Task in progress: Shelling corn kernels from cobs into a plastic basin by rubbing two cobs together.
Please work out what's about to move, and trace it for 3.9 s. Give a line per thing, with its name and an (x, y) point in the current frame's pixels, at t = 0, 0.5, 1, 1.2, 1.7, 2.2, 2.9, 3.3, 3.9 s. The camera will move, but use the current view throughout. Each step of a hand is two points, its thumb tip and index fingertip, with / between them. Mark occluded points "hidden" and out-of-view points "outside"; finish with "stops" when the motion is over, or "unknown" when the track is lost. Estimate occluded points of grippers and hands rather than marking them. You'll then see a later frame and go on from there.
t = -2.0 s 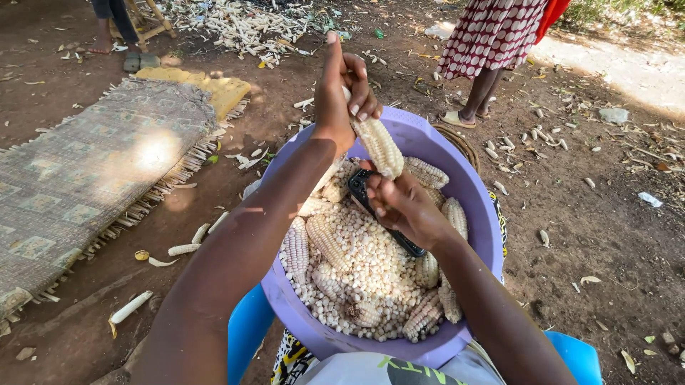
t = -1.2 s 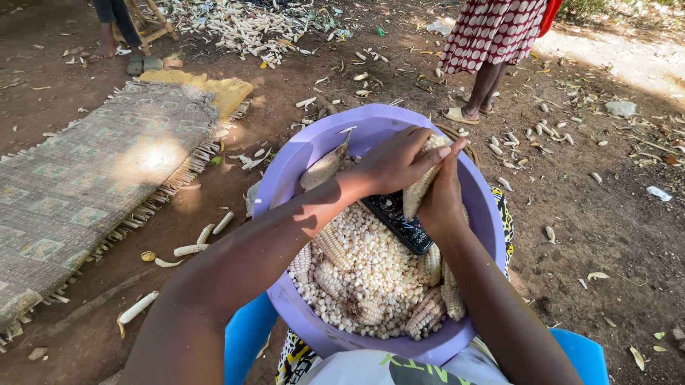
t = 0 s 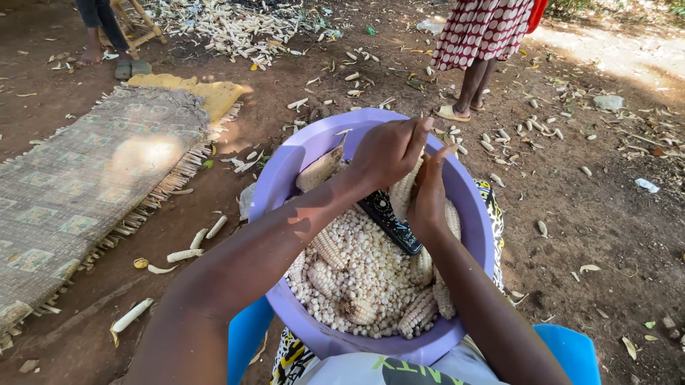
white corn cob: (405, 182) (400, 181) (388, 175) (389, 176) (380, 169) (383, 171) (371, 153) (374, 155) (371, 160)
left hand: (428, 125)/(421, 137) (427, 128)/(420, 133) (407, 110)/(402, 128) (407, 111)/(404, 127) (393, 98)/(391, 126) (391, 101)/(394, 132) (361, 74)/(383, 122) (369, 79)/(384, 126) (376, 83)/(383, 132)
right hand: (444, 139)/(409, 134) (419, 170)/(422, 146) (401, 163)/(385, 147) (411, 157)/(371, 158) (394, 164)/(368, 157) (411, 165)/(374, 157) (387, 171)/(384, 143) (406, 166)/(368, 170) (378, 166)/(375, 156)

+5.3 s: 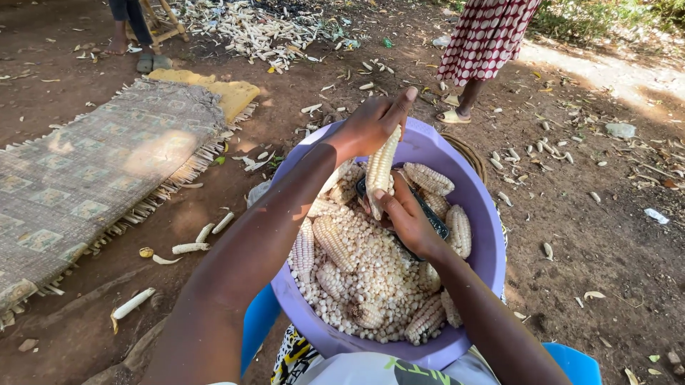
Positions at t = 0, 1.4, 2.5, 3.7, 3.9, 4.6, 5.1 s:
white corn cob: (381, 169) (374, 185) (378, 181) (377, 184) (375, 184) (377, 182) (382, 188)
left hand: (405, 93)/(398, 143) (430, 137)/(399, 161) (430, 124)/(396, 154) (420, 138)/(397, 159) (418, 140)/(403, 160) (416, 115)/(397, 152) (428, 124)/(401, 167)
right hand: (383, 188)/(372, 169) (381, 208)/(374, 185) (373, 195)/(358, 199) (380, 189)/(365, 200) (378, 194)/(366, 208) (392, 183)/(372, 210) (387, 184)/(379, 175)

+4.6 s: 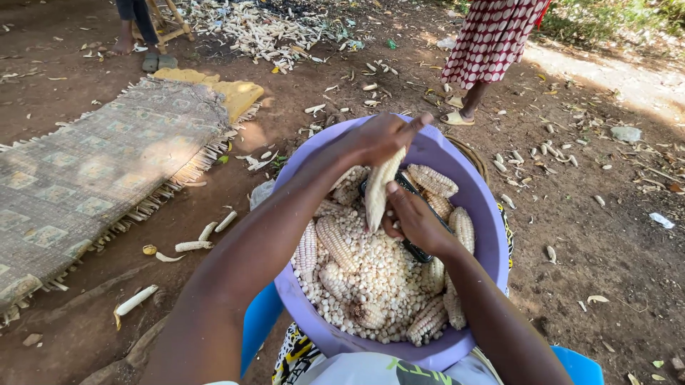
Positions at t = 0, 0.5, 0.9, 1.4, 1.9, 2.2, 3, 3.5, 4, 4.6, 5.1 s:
white corn cob: (381, 183) (385, 189) (383, 185) (382, 191) (380, 198) (385, 186) (386, 189) (385, 192) (396, 189) (399, 179) (392, 175)
left hand: (421, 116)/(402, 153) (432, 125)/(405, 168) (426, 112)/(409, 164) (430, 123)/(405, 169) (439, 135)/(411, 173) (427, 121)/(410, 166) (428, 124)/(414, 167) (433, 125)/(415, 169) (441, 126)/(430, 160) (444, 140)/(427, 164) (431, 139)/(399, 165)
right hand: (396, 184)/(376, 210) (391, 185)/(383, 175) (399, 184)/(380, 208) (394, 186)/(372, 203) (393, 184)/(383, 199) (411, 176)/(389, 206) (415, 180)/(390, 199) (413, 176)/(397, 205) (421, 171)/(402, 173) (438, 165)/(409, 177) (422, 168)/(404, 185)

